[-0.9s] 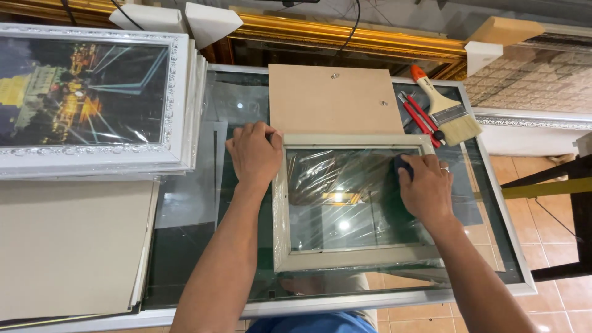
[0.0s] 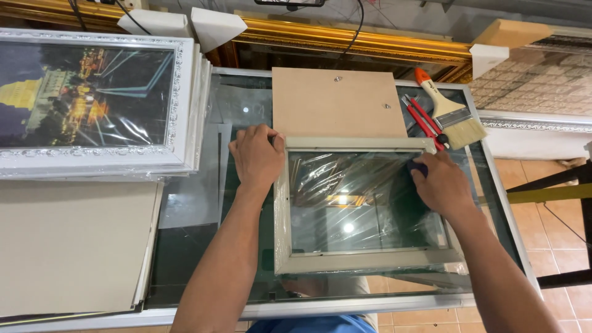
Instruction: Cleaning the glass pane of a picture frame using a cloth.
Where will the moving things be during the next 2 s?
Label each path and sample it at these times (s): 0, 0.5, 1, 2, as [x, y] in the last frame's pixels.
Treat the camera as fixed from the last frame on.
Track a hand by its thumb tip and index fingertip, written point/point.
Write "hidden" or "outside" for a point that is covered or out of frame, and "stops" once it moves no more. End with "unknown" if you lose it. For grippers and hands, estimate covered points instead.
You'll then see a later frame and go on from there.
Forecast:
dark blue cloth: [418, 169] [325, 165] [300, 180] [352, 186]
right hand: [416, 175]/[417, 164] [324, 172]/[328, 156] [299, 188]/[301, 171] [351, 198]/[353, 181]

